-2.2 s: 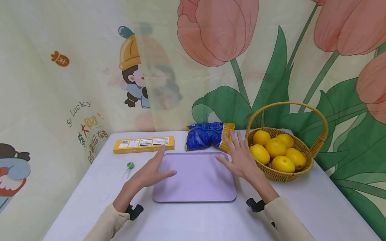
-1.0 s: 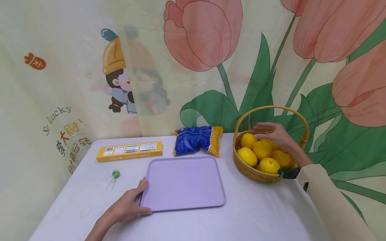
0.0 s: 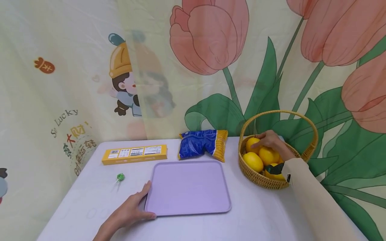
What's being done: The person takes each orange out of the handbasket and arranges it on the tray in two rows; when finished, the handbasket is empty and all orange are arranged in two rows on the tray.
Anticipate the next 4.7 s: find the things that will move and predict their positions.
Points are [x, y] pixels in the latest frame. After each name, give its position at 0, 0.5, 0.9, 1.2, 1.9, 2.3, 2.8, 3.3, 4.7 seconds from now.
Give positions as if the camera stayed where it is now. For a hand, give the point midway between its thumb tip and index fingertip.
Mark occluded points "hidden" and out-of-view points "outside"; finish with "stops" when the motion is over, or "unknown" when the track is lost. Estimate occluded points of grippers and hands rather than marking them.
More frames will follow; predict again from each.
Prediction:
orange: [253, 145] [255, 140] [261, 138] [253, 147] [178, 168] [168, 170] stops
right hand: [255, 142] [255, 135] [261, 131] [252, 142] [175, 165] [164, 167] [161, 167] [163, 165] [264, 145]

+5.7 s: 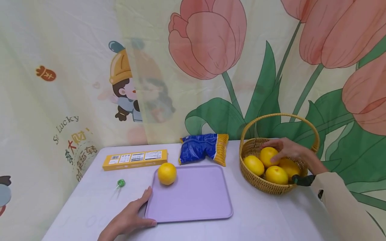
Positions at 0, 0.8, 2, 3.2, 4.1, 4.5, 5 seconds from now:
orange: [269, 157] [255, 150] [194, 168] stops
right hand: [266, 153] [251, 146] [189, 166] [191, 164] [202, 156] [239, 151] [248, 146]

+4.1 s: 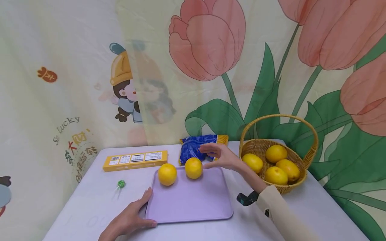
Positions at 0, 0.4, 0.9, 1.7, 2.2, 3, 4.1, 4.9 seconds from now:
orange: [252, 163] [252, 163] [252, 163] [253, 164] [252, 158] [238, 159] [217, 168] [217, 168]
right hand: [202, 157] [239, 151] [248, 147] [248, 160] [249, 155] [235, 157] [214, 166] [214, 165]

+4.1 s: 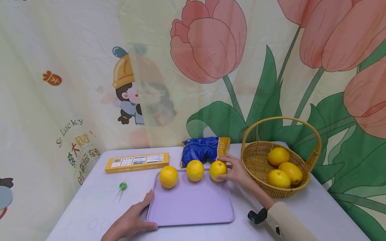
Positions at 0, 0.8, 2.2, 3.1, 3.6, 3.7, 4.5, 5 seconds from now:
orange: [279, 157] [279, 157] [279, 157] [274, 156] [273, 156] [272, 156] [269, 154] [266, 149]
right hand: [215, 168] [215, 167] [273, 145] [274, 142] [272, 149] [272, 150] [269, 148] [268, 142]

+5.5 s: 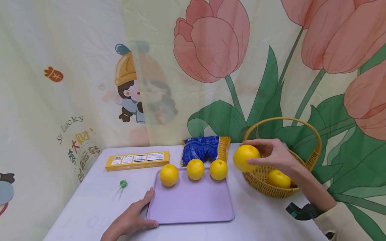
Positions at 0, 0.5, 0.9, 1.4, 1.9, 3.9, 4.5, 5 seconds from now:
orange: [247, 158] [193, 181] [166, 205] [163, 207] [161, 204] stops
orange: [279, 179] [279, 179] [279, 179] [279, 179] [279, 179] [270, 170] [256, 169] [260, 169]
right hand: [244, 152] [189, 176] [161, 199] [158, 202] [156, 199] [263, 155] [256, 154] [256, 158]

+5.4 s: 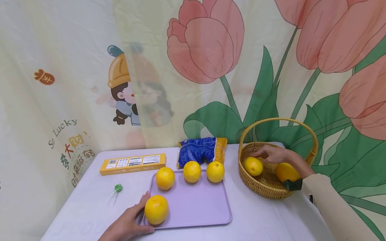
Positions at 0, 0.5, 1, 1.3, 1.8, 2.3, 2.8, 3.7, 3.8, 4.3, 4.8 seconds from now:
orange: [253, 166] [250, 160] [252, 160] [253, 159] [256, 159] [233, 181] [200, 199] [193, 204] stops
right hand: [255, 162] [246, 159] [251, 155] [254, 154] [259, 154] [234, 175] [200, 195] [192, 200] [191, 199] [193, 199] [241, 175]

